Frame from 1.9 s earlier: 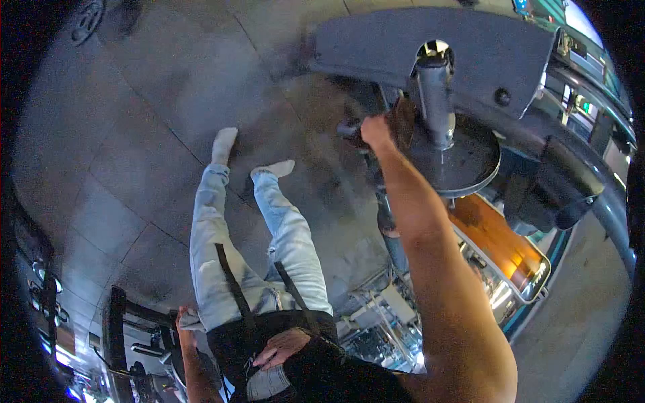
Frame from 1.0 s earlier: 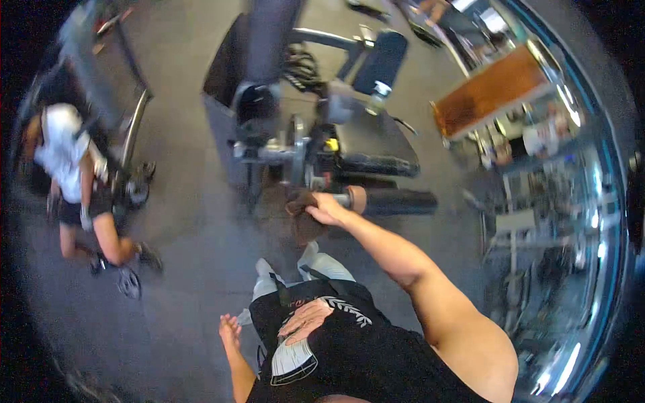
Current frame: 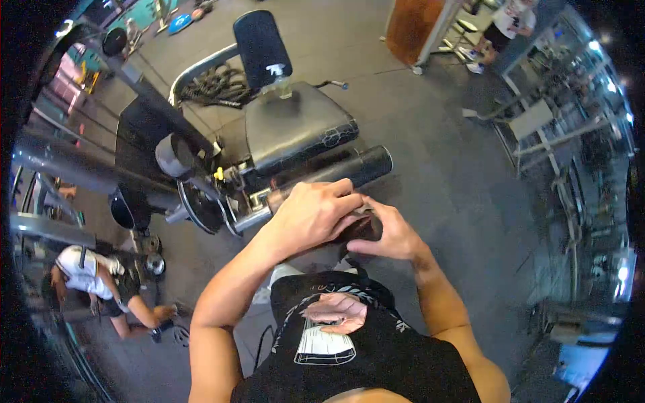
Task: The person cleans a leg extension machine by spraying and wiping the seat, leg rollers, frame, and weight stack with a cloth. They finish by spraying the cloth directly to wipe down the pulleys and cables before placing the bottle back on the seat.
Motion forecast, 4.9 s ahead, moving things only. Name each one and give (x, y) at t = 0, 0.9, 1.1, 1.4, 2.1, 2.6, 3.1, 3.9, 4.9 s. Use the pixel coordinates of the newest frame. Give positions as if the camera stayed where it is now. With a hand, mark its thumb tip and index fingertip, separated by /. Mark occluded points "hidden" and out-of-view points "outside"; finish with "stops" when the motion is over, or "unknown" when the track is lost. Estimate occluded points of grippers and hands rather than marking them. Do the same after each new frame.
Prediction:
brown cloth: (358, 230) (424, 165) (451, 206) (452, 223) (426, 248) (357, 333) (297, 398) (341, 270) (323, 165)
clear spray bottle with white trigger: (281, 83) (281, 83) (277, 79) (278, 82) (406, 283) (344, 371) (259, 402) (243, 309) (252, 261)
left hand: (356, 217)/(351, 205) (300, 77)/(280, 80) (285, 71)/(269, 77) (273, 73)/(267, 76) (407, 286)/(405, 280) (353, 368)/(357, 356) outside/(271, 394) (239, 300)/(236, 296) (259, 261)/(258, 261)
right hand: (353, 248)/(351, 196) (450, 166)/(455, 176) (464, 193)/(467, 213) (465, 211)/(471, 224) (447, 254)/(441, 243) (410, 359)/(399, 346) (312, 391)/(313, 379) (350, 270)/(349, 265) (315, 164)/(323, 157)

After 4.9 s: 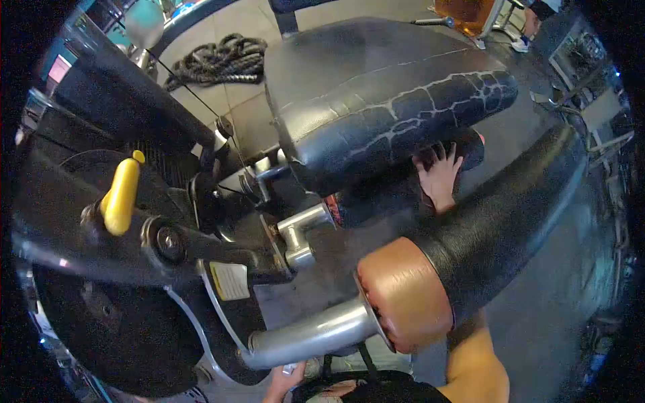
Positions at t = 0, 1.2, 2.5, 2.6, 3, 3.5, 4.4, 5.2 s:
brown cloth: (431, 161) hidden (420, 184) (423, 196) (391, 211) (396, 226) (410, 205) (479, 181)
clear spray bottle with white trigger: (291, 370) hidden (340, 305) stops
left hand: (304, 361)/(301, 358) (329, 310)/(321, 301) (337, 177)/(324, 166) (336, 176)/(322, 166) (353, 194)/(348, 184) (365, 187)/(342, 183) (340, 184)/(327, 180) (335, 201)/(328, 196)
right hand: (416, 160)/(430, 144) (386, 190)/(393, 174) (387, 155)/(400, 143) (383, 182)/(395, 165) (360, 215)/(371, 199) (413, 201)/(397, 192) (406, 202)/(419, 185) (487, 163)/(501, 156)

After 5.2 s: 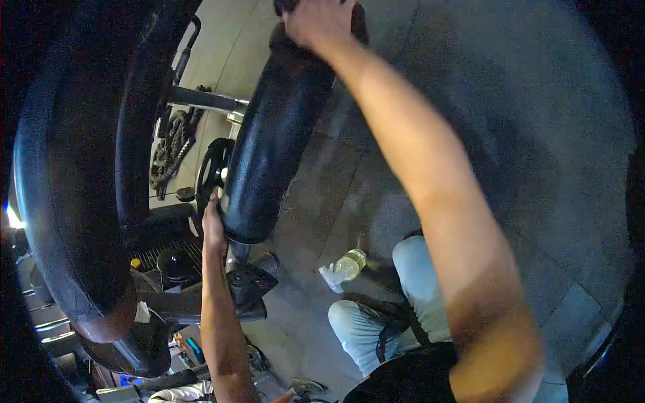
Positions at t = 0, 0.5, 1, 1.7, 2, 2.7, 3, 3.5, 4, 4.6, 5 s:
brown cloth: (317, 35) (253, 143) (293, 53) (279, 109) (318, 35) (257, 160) (258, 199) hidden hidden (228, 287) (238, 302)
left hand: (212, 197)/(222, 193) (207, 196)/(220, 192) (205, 192)/(215, 193) (202, 192)/(214, 189) (203, 192)/(214, 189) (187, 236)/(192, 221) (310, 319)/(312, 307) (329, 315)/(319, 308) (330, 310)/(318, 305) stops
right hand: (285, 17)/outside (230, 206)/(232, 169) (256, 36)/(282, 19) (247, 127)/(289, 101) (287, 7)/outside (204, 192)/(195, 177) (219, 235)/(213, 213) (223, 216)/(220, 199) (206, 245)/(205, 232) (200, 275)/(198, 260) (236, 312)/(225, 303)

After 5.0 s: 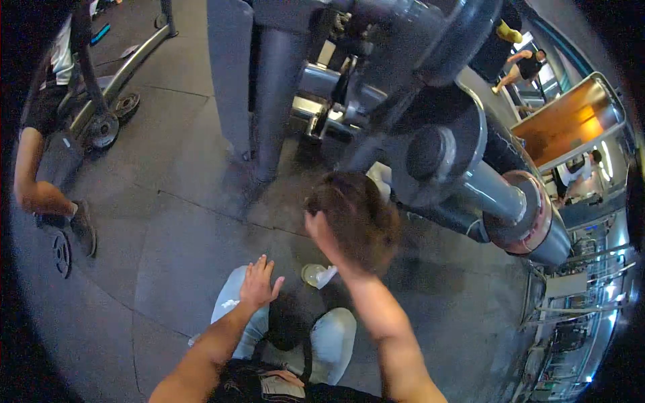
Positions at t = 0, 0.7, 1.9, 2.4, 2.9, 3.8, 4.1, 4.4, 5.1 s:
brown cloth: (355, 217) (310, 205) (413, 325) (411, 257) (350, 205) (383, 294) (373, 275) (374, 278) (290, 31)
clear spray bottle with white trigger: (317, 275) (317, 275) (317, 275) (317, 275) (323, 275) (279, 157) (281, 163) (256, 166) (221, 229)
left hand: (282, 279)/(271, 262) (282, 278)/(270, 262) (409, 341)/(413, 325) (284, 324)/(282, 305) (333, 291)/(327, 261) (288, 145)/(281, 139) (293, 148)/(286, 146) (267, 155)/(260, 153) (228, 216)/(220, 212)
right hand: (313, 198)/(323, 180) (295, 238)/(306, 222) (445, 320)/(431, 310) (413, 262)/(419, 249) (363, 197)/(372, 186) (436, 309)/(421, 287) (426, 283)/(408, 264) (431, 293)/(413, 270) (268, 35)/(323, 20)

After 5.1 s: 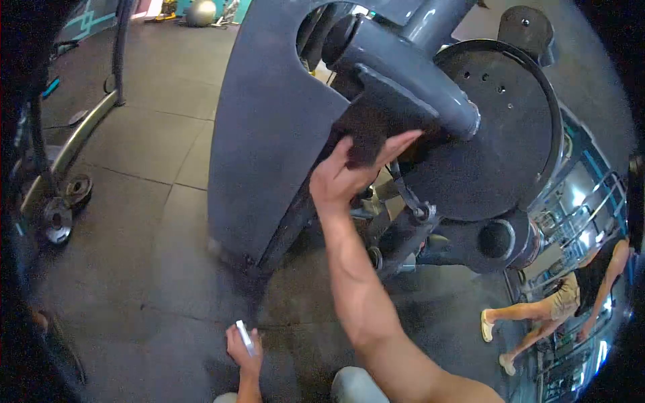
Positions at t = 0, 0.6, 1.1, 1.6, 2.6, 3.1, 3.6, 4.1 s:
brown cloth: (371, 129) (396, 183) (354, 187) (415, 228) (526, 312) outside (480, 4) (472, 12)
clear spray bottle with white trigger: (245, 343) (253, 344) (255, 344) (268, 360) outside outside (238, 329) (267, 338)
left hand: (254, 330)/(240, 326) (264, 335)/(246, 328) (265, 335)/(247, 327) (280, 348)/(269, 332) (325, 379)/(300, 381) outside/(211, 400) (179, 283)/(165, 245) (263, 302)/(257, 287)
right hand: (344, 131)/(407, 122) (417, 164)/(444, 142) (333, 192)/(358, 149) (393, 327)/(384, 332) (550, 312)/(525, 293) outside outside outside

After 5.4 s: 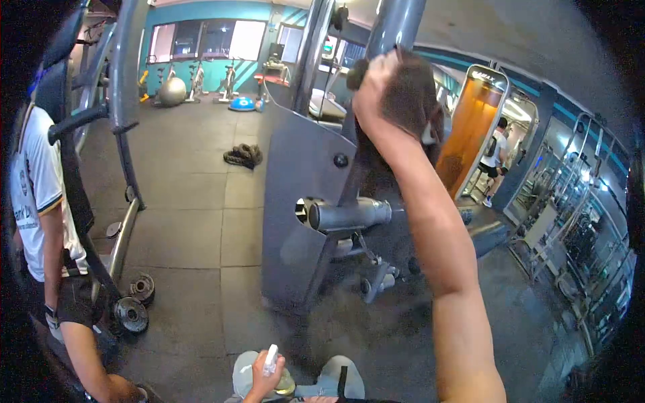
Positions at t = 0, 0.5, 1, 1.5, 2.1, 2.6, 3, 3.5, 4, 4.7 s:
brown cloth: (405, 96) (357, 205) (312, 144) (356, 214) (363, 220) (315, 269) (333, 264) (331, 263) (338, 245) (332, 269)
right hand: (377, 73)/(382, 59) (338, 221)/(350, 194) (286, 142)/(289, 113) (354, 195)/(368, 187) (360, 184)/(365, 188) (305, 265)/(318, 261) (313, 267)/(334, 255) (317, 258)/(336, 254) (347, 238)/(333, 232) (336, 247)/(334, 248)

